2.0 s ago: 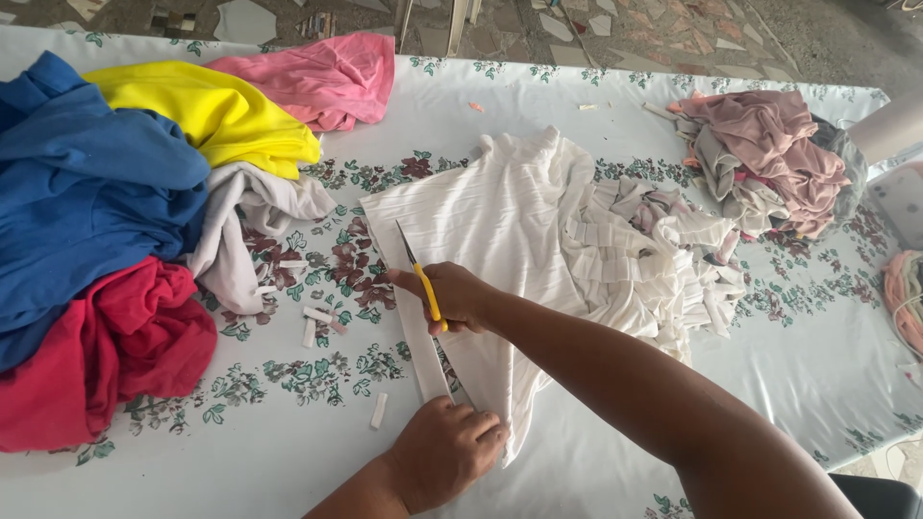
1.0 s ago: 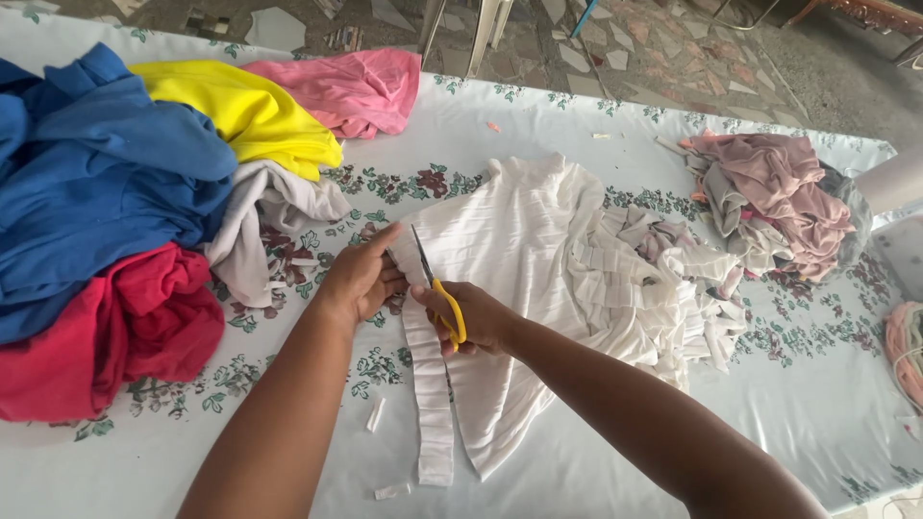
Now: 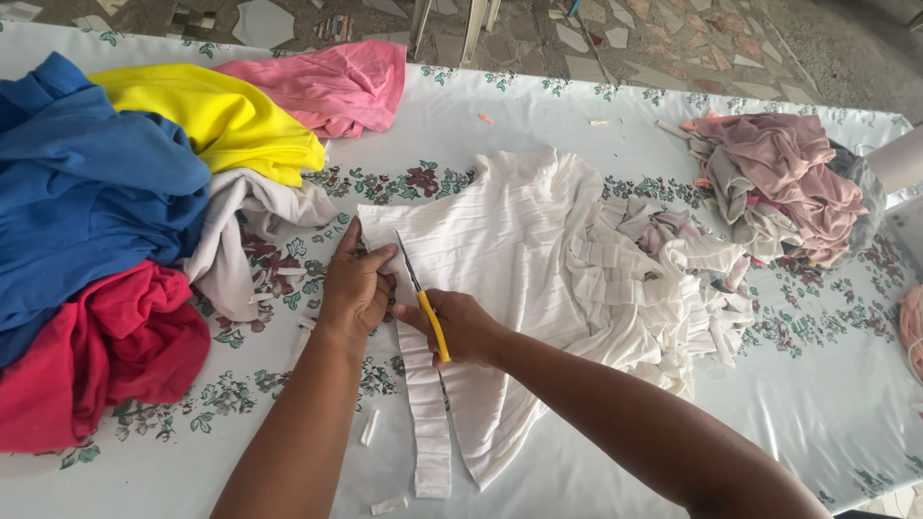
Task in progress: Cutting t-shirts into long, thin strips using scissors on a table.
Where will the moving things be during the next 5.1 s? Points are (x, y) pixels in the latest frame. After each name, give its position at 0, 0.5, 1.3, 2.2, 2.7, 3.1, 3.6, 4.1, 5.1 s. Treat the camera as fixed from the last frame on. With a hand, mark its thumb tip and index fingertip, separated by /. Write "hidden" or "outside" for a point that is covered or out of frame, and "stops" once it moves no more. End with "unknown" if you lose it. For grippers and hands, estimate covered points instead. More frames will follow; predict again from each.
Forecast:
yellow-handled scissors: (423, 296) (421, 297) (416, 293) (417, 297) (417, 293) (412, 281) stops
left hand: (395, 245)/(356, 217) (385, 242)/(366, 221) (371, 237)/(364, 221) (380, 244)/(370, 216) (376, 245)/(342, 203) (375, 256)/(341, 203) (374, 234)/(353, 209) (375, 238)/(363, 212) (371, 225)/(366, 231)
right hand: (396, 307)/(418, 326) (398, 313)/(422, 328) (395, 300)/(413, 323) (394, 308)/(413, 332) (397, 299)/(408, 327) (395, 284)/(406, 311) (390, 294)/(407, 317) (384, 300)/(405, 316) (382, 296)/(403, 311)

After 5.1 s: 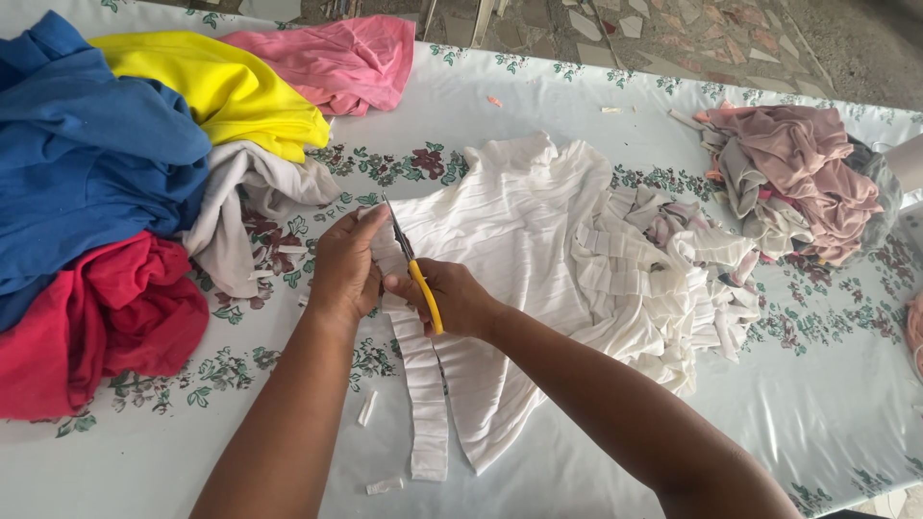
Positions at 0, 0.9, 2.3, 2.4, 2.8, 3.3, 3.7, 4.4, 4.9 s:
yellow-handled scissors: (414, 267) (418, 263) (443, 274) (455, 278) (480, 293) (495, 295) (512, 294) (495, 312) (508, 305)
long white fabric strip: (421, 360) (421, 360) (413, 367) (414, 372) (416, 364) (418, 377) (424, 376) (423, 389) (418, 385)
left hand: (380, 209)/(375, 214) (386, 213)/(385, 218) (402, 294)/(409, 275) (415, 301)/(416, 287) (408, 309)/(413, 303) (397, 330)/(399, 299) (417, 350)/(429, 336) (433, 343)/(439, 328) (432, 331)/(432, 326)
right hand: (390, 280)/(410, 295) (392, 270)/(414, 286) (409, 298)/(429, 271) (415, 311)/(428, 280) (433, 326)/(440, 294) (455, 329)/(456, 292) (467, 328)/(468, 286) (440, 339)/(457, 298) (451, 342)/(460, 299)

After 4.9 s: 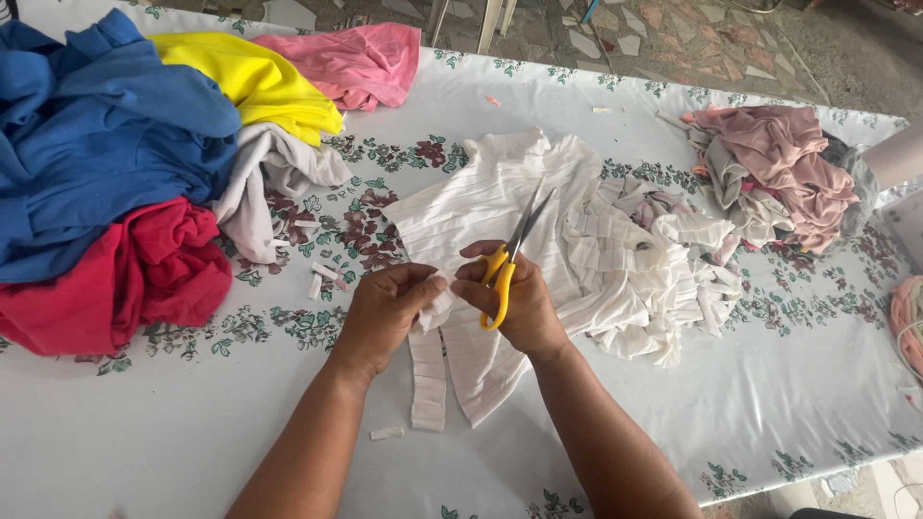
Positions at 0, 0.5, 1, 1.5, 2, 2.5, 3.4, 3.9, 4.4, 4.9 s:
yellow-handled scissors: (506, 259) (501, 260) (493, 263) (501, 262) (451, 299) (445, 311) stops
long white fabric strip: (427, 329) (426, 339) (426, 335) (427, 334) (416, 316) (412, 315) (403, 312) stops
left hand: (440, 282)/(440, 280) (434, 304)/(430, 295) (431, 290)/(431, 289) (437, 295)/(435, 283) (399, 267)/(388, 239) (399, 262)/(373, 232) (393, 261)/(370, 231) (385, 261)/(364, 234) (391, 273)/(385, 255) (387, 274)/(385, 257)
right hand: (456, 290)/(465, 254) (449, 290)/(459, 255) (447, 294)/(454, 261) (447, 289)/(460, 258) (431, 336)/(426, 300) (428, 351)/(424, 314) (427, 346)/(427, 325) (426, 344)/(433, 330) (429, 346)/(437, 332) (428, 354)/(438, 342)

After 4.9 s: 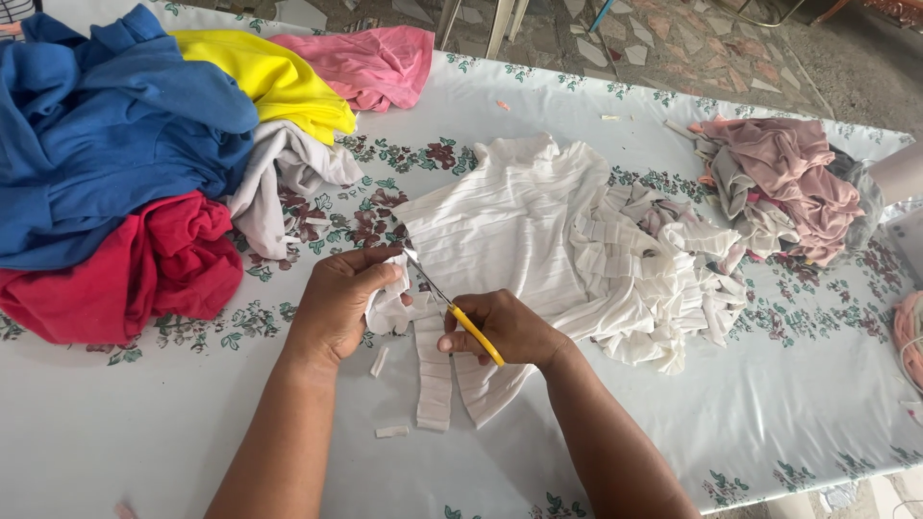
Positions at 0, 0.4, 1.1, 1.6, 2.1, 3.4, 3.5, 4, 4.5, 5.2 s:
yellow-handled scissors: (453, 308) (455, 309) (448, 307) (447, 303) (446, 304) (455, 287) (465, 278) (471, 280) (498, 263) (510, 260)
long white fabric strip: (411, 310) (411, 315) (412, 317) (414, 313) (410, 312) (384, 285) (367, 277) (341, 293) (417, 291) (443, 284)
left hand: (401, 271)/(400, 253) (417, 278)/(415, 267) (409, 261)/(409, 261) (414, 265)/(413, 265) (406, 267)/(403, 265) (326, 228)/(332, 225) (274, 219)/(274, 210) (414, 348)/(426, 352) (425, 279)/(427, 257) (429, 276)/(431, 258)
right hand: (440, 351)/(449, 339) (438, 347)/(445, 323) (428, 342)/(434, 322) (423, 335)/(440, 305) (426, 334)/(446, 314) (424, 315)/(438, 274) (441, 299)/(455, 266) (450, 308)/(456, 284) (462, 289)/(468, 259) (470, 287)/(482, 263)

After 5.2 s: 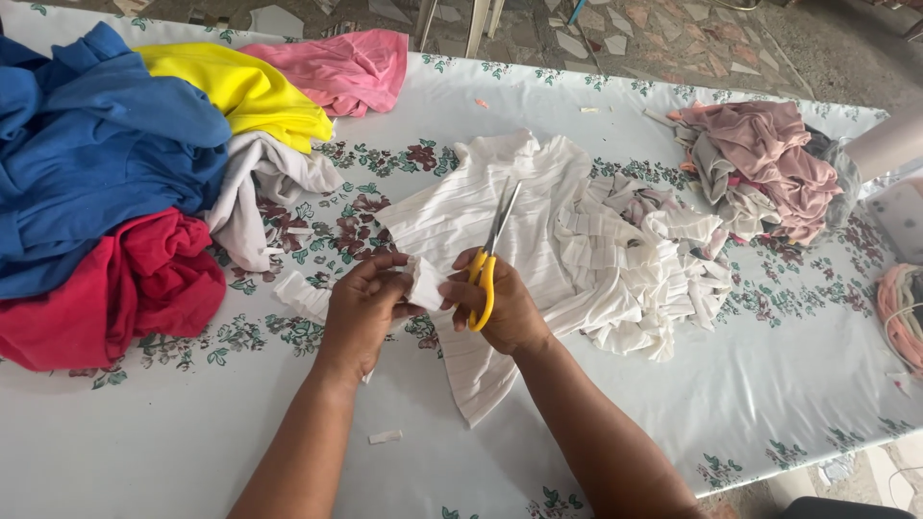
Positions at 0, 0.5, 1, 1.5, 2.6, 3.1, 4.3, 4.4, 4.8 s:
yellow-handled scissors: (486, 259) (502, 252) (492, 262) (489, 261) (505, 260) (501, 265) (475, 291) (468, 294) (477, 288)
long white fabric strip: (421, 287) (426, 299) (418, 306) (429, 305) (434, 309) (422, 310) (424, 286) (423, 290) (423, 301)
left hand: (406, 280)/(408, 262) (447, 295)/(410, 247) (443, 302)/(438, 289) (423, 308)/(432, 285) (410, 322)/(431, 279) (420, 300)/(432, 289) (419, 300)/(424, 273) (423, 299)/(427, 272) (418, 310)/(431, 284)
right hand: (448, 288)/(459, 264) (464, 267)/(470, 248) (451, 282)/(452, 262) (459, 285)/(464, 255) (463, 297)/(467, 259) (462, 280)/(473, 250) (435, 287)/(446, 251) (432, 291)/(438, 260) (437, 292)/(444, 270)

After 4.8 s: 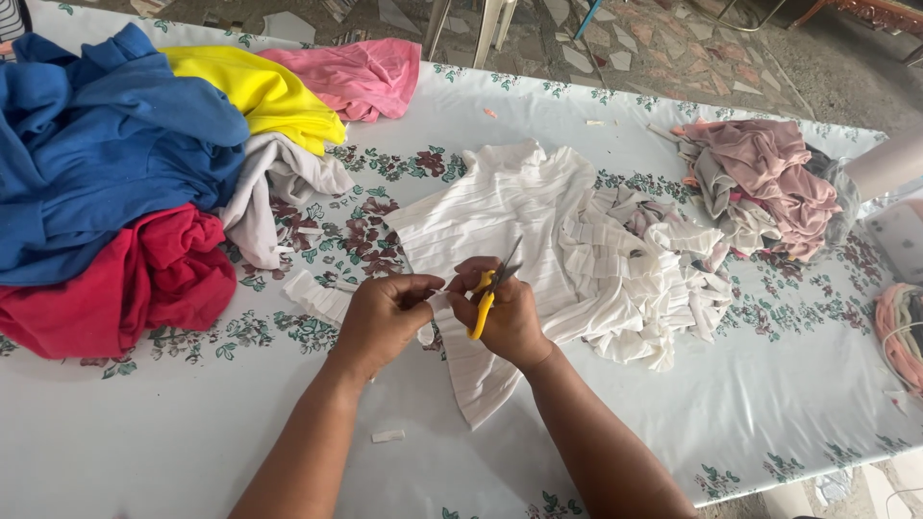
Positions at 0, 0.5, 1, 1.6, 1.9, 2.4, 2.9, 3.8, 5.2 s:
yellow-handled scissors: (489, 291) (490, 277) (508, 269) (450, 314) (450, 316) (451, 313) (451, 314) stops
long white fabric strip: (436, 303) (431, 305) (430, 307) (393, 308) (394, 311) (389, 317) (384, 319) (382, 322) (393, 338)
left hand: (430, 312)/(444, 287) (440, 310)/(440, 306) (441, 305)/(434, 296) (399, 268)/(391, 255) (406, 274)/(387, 247) (405, 275)/(380, 236) (401, 282)/(393, 257) (400, 292)/(397, 259) (418, 306)/(417, 288)
right hand: (449, 295)/(457, 273) (446, 306)/(453, 274) (458, 291)/(472, 266) (430, 355)/(426, 309) (433, 358)/(427, 308) (436, 355)/(429, 310) (441, 350)/(431, 312) (447, 357)/(438, 325) (440, 364)/(441, 341)

